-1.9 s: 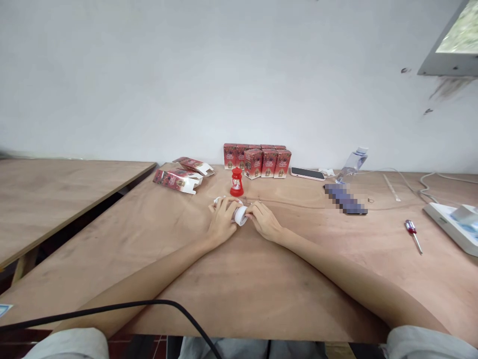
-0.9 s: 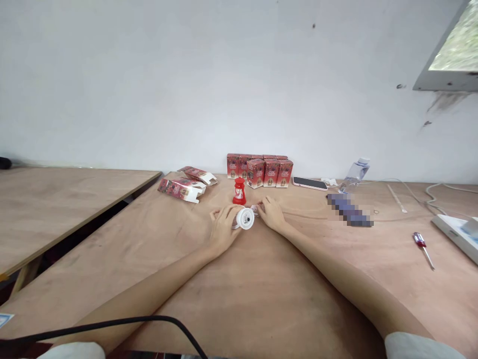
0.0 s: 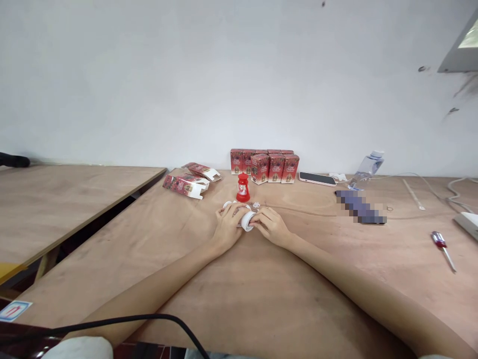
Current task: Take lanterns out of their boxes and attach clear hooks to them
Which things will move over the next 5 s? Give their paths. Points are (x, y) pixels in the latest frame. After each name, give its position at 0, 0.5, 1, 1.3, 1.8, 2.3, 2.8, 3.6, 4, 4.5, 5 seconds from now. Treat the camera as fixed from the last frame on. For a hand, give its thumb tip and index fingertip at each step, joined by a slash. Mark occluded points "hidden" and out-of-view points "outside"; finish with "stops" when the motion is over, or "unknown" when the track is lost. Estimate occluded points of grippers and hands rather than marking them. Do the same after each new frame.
white mini lantern: (239, 214) (245, 209) (248, 204) (246, 203) (243, 199) (243, 199) (242, 197) (247, 194) (248, 194) (246, 195) (257, 200)
left hand: (244, 220)/(250, 212) (248, 214)/(254, 207) (251, 210)/(257, 202) (249, 210)/(255, 200) (245, 205)/(251, 195) (246, 205)/(251, 195) (244, 204)/(248, 194) (247, 197)/(247, 184) (248, 200)/(249, 187) (246, 200)/(251, 191) (257, 207)/(269, 204)
right hand: (252, 223)/(253, 225) (256, 217)/(257, 219) (260, 211)/(261, 213) (259, 208)/(260, 210) (258, 203)/(257, 205) (258, 203)/(258, 205) (262, 205)/(263, 207) (262, 216)/(264, 217) (263, 204)/(264, 208) (275, 214)/(270, 213) (269, 209)/(265, 210)

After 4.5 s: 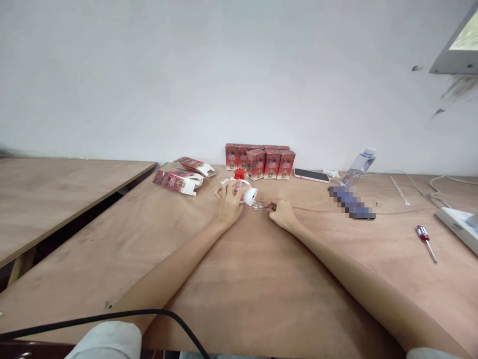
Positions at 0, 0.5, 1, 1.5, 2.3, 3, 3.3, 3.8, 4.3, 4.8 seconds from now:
white mini lantern: (241, 191) (253, 196) (256, 201) (274, 183) (257, 183) (257, 183) (257, 183) (252, 199) (251, 206) (261, 183)
red printed cardboard box: (256, 165) (256, 165) (256, 165) (256, 165) (256, 165) (262, 161) (262, 161) (292, 187) (300, 186) (311, 186)
left hand: (241, 197)/(246, 187) (252, 204)/(264, 201) (255, 205)/(268, 200) (254, 210)/(256, 208) (257, 211)/(258, 208) (255, 210)/(257, 207) (255, 208)/(256, 206) (256, 209)/(249, 185) (257, 216)/(256, 199) (258, 189)/(263, 186)
right hand: (270, 210)/(265, 209) (265, 206)/(260, 206) (266, 200)/(264, 201) (279, 185)/(282, 187) (275, 167)/(266, 155) (266, 167)/(259, 153) (269, 164)/(266, 152) (291, 202)/(301, 193) (300, 195)/(303, 192) (309, 192)/(306, 191)

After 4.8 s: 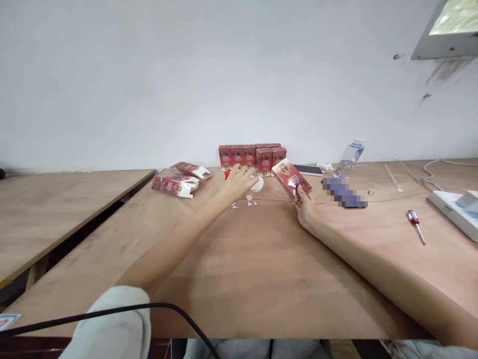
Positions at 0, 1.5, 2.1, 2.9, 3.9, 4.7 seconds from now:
white mini lantern: (252, 182) (239, 182) stops
red printed cardboard box: (291, 179) (291, 181) (264, 202) (246, 197) (247, 204) (250, 204)
left hand: (250, 187)/(255, 183) (266, 206)/(270, 206) (249, 204)/(245, 190) (230, 197)/(239, 202) (236, 207)/(236, 194) (238, 220)/(239, 194)
right hand: (298, 186)/(297, 185) (297, 186)/(297, 185) (276, 204)/(275, 196) (283, 196)/(276, 200) (275, 205)/(273, 209) (273, 206)/(274, 213)

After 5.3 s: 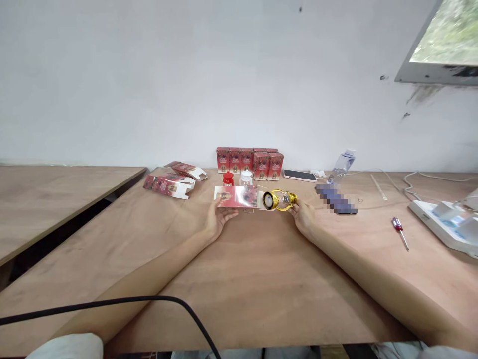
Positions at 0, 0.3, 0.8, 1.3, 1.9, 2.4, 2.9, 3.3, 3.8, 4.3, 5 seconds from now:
red printed cardboard box: (238, 197) (231, 195) (237, 213) (251, 223) (238, 162) (244, 159) (244, 159) (238, 158) (244, 159) (241, 166) (242, 166)
gold mini lantern: (280, 200) (290, 185) (266, 184) (265, 183) (264, 188) stops
left hand: (221, 198)/(227, 200) (210, 196)/(226, 200) (221, 195)/(236, 198) (229, 204)/(239, 204) (246, 184)/(242, 149) (245, 173)/(240, 152) (243, 172)/(241, 150) (241, 172)/(242, 156) (243, 176)/(237, 163) (244, 185)/(224, 166) (249, 187)/(238, 147)
right hand: (294, 196)/(295, 201) (301, 180)/(301, 182) (269, 167)/(270, 171) (269, 168)/(270, 170) (270, 152)/(270, 156) (245, 171)/(259, 168) (248, 173)/(262, 165) (248, 178)/(244, 165) (252, 171)/(259, 165) (252, 179)/(247, 179) (251, 181)/(244, 159)

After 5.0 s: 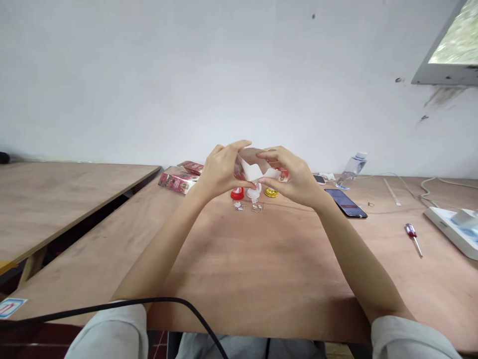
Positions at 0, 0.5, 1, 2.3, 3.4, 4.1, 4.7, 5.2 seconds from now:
red printed cardboard box: (252, 165) (231, 167) hidden (159, 197) stops
gold mini lantern: (272, 186) (272, 186) (272, 186) (283, 183) (246, 211) (251, 214) (250, 214) (241, 208)
small clear plastic hook: hidden hidden hidden hidden (268, 214) (269, 216) (270, 218) (286, 207)
left hand: (258, 185)/(249, 147) (239, 170)/(232, 157) unknown
right hand: (261, 179)/(255, 158) (267, 171)/(261, 145) (271, 174)/(268, 161) (286, 181)/(297, 178) (269, 205)/(270, 214) (267, 221)/(263, 225) (266, 210)/(268, 220) (288, 193)/(288, 201)

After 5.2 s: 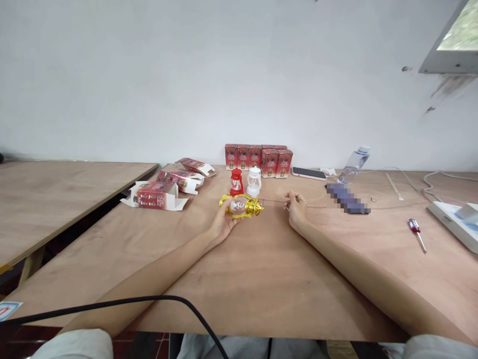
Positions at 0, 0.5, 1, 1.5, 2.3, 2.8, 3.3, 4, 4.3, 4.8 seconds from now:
small clear plastic hook: (287, 203) (281, 197) (278, 202) (272, 203) (270, 205) (270, 205) (271, 204) (268, 203) stops
right hand: (289, 189)/(289, 197) (282, 194)/(288, 192) (279, 194)/(277, 203) (273, 205)/(282, 203) (274, 206)/(275, 207) (276, 210)/(274, 211) (277, 210)/(275, 211) (276, 208)/(273, 208) stops

